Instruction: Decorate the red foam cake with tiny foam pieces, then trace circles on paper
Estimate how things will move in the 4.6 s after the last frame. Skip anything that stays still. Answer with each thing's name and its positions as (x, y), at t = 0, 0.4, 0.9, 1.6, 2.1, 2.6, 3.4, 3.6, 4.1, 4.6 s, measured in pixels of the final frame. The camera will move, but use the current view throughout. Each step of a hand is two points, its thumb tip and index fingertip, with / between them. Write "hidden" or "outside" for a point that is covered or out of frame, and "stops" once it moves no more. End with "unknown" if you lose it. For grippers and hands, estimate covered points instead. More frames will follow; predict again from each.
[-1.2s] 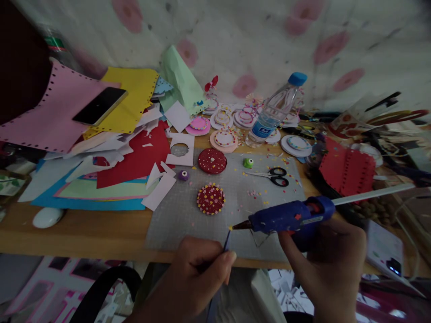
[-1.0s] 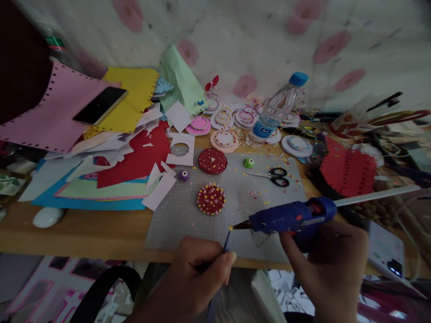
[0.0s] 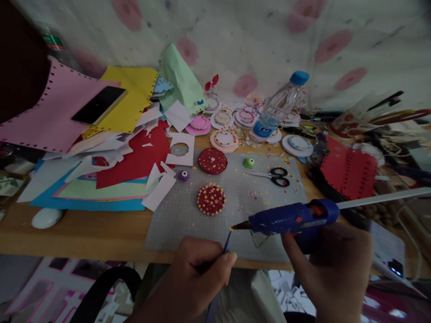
blue hot glue gun: (294, 218) (293, 218) (294, 218) (295, 219) (292, 205) (297, 206) (304, 206) stops
purple tweezers: (221, 261) (221, 261) (221, 261) (222, 261) (217, 257) (215, 250) (248, 234) (252, 227) (247, 227) (246, 224)
tiny yellow foam piece: (230, 229) (230, 229) (231, 229) (231, 228) (226, 219) (215, 212) (227, 201) (228, 199) (224, 199) (224, 200)
left hand: (231, 252)/(212, 286) (231, 252)/(212, 285) (231, 252)/(213, 287) (231, 252)/(212, 286) (230, 240)/(216, 274) (223, 219)/(219, 248) (224, 211)/(221, 238) (207, 206)/(210, 221) (203, 207)/(210, 204) (204, 207)/(211, 205)
right hand: (276, 226)/(303, 234) (280, 225)/(305, 230) (281, 226)/(306, 235) (281, 224)/(301, 236) (279, 216)/(310, 218) unknown

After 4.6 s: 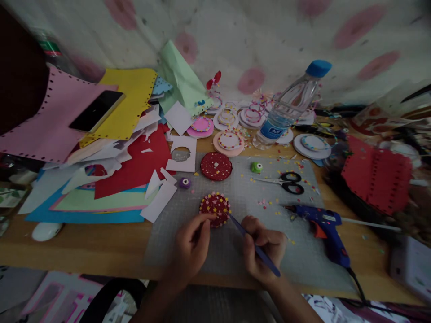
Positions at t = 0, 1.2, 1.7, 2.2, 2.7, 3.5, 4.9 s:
purple tweezers: (255, 245) (256, 236) (259, 231) (252, 218) (259, 218) (254, 223) (250, 215)
left hand: (206, 220)/(215, 217) (211, 223)/(212, 201) (211, 222)/(214, 201) (211, 225)/(216, 207) stops
right hand: (248, 234)/(260, 249) (250, 228)/(256, 233) (254, 226)/(260, 229) (250, 212)/(247, 217) (258, 212)/(254, 214) (251, 218)/(245, 218) (249, 213)/(245, 213)

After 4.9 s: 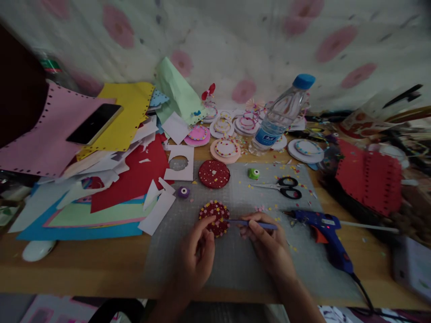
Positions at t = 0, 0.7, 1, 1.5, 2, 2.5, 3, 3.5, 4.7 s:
purple tweezers: (251, 223) (250, 221) (247, 225) (255, 223) (279, 234) (282, 232) (288, 241) (280, 236) (293, 228)
left hand: (210, 233)/(215, 219) (208, 231)/(214, 220) (208, 231)/(213, 219) (208, 232)/(213, 220) (201, 232)/(203, 214) (189, 227)/(194, 244) (191, 226)/(184, 249) (189, 225)/(185, 248) (194, 220)/(192, 248)
right hand: (249, 221)/(245, 222) (251, 218)/(246, 220) (247, 222)/(243, 222) (254, 219)/(249, 222) (275, 229)/(271, 224) (277, 228)/(277, 223) (284, 234)/(290, 232) (277, 232)/(281, 228) (285, 224)/(297, 231)

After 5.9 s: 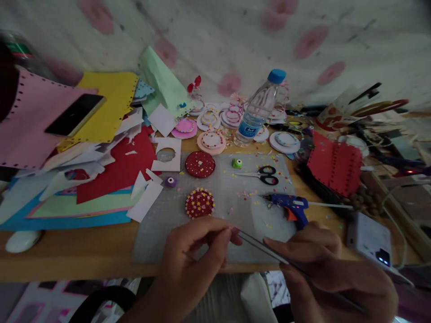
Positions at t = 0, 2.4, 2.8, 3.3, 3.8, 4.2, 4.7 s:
blue hot glue gun: (294, 205) hidden (289, 217) (286, 219) stops
purple tweezers: (293, 266) (196, 245) (206, 254) stops
tiny pink foam piece: (233, 228) (199, 228) (217, 229) stops
left hand: (228, 231)/(241, 238) (203, 242)/(199, 280) (215, 245)/(203, 281) (219, 246)/(205, 283) (218, 247)/(201, 282) stops

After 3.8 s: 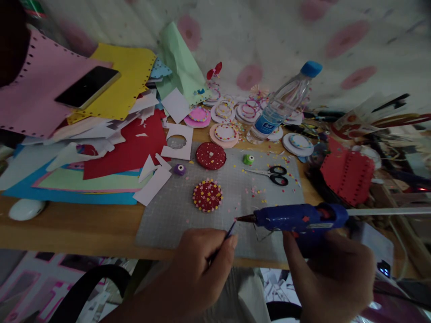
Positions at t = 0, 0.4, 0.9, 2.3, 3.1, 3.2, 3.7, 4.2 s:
blue hot glue gun: (301, 218) (301, 218) (302, 219) (300, 205) stops
purple tweezers: (221, 245) (220, 245) (220, 245) (226, 252) (242, 220) (242, 215) (259, 194) (255, 192)
tiny pink foam piece: (236, 219) (235, 219) (235, 220) (226, 207) (225, 192) (225, 190) (225, 182) (224, 185)
left hand: (232, 237)/(213, 269) (232, 236)/(212, 269) (231, 237)/(212, 268) (241, 218)/(240, 256) (255, 199)/(232, 229) (254, 193)/(233, 225) (215, 198)/(213, 179) (215, 196)/(215, 182)
right hand: (283, 234)/(317, 236) (284, 234)/(322, 238) (286, 234)/(319, 239) (294, 215)/(313, 217) (245, 230)/(240, 243) (242, 217)/(244, 237) (251, 185)/(263, 189) (247, 186)/(258, 188)

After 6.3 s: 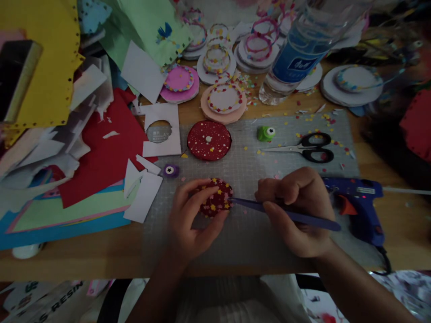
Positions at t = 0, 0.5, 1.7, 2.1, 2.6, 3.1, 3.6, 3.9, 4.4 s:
purple tweezers: (286, 214) (288, 212) (289, 206) (324, 179) (300, 209) (325, 217) (294, 231) (279, 227) (269, 215)
left hand: (221, 207)/(219, 189) (221, 207)/(219, 190) (221, 206)/(219, 188) (221, 208)/(219, 189) (219, 207)/(217, 187) (218, 217)/(208, 194) (191, 217)/(201, 221) (203, 207)/(212, 211) (213, 208)/(216, 207)
right hand: (266, 202)/(289, 207) (269, 200)/(292, 205) (287, 210)/(281, 197) (333, 175)/(326, 178) (289, 214)/(288, 189) (310, 202)/(309, 195) (281, 221)/(285, 213) (267, 221)/(272, 214) (260, 206)/(265, 196)

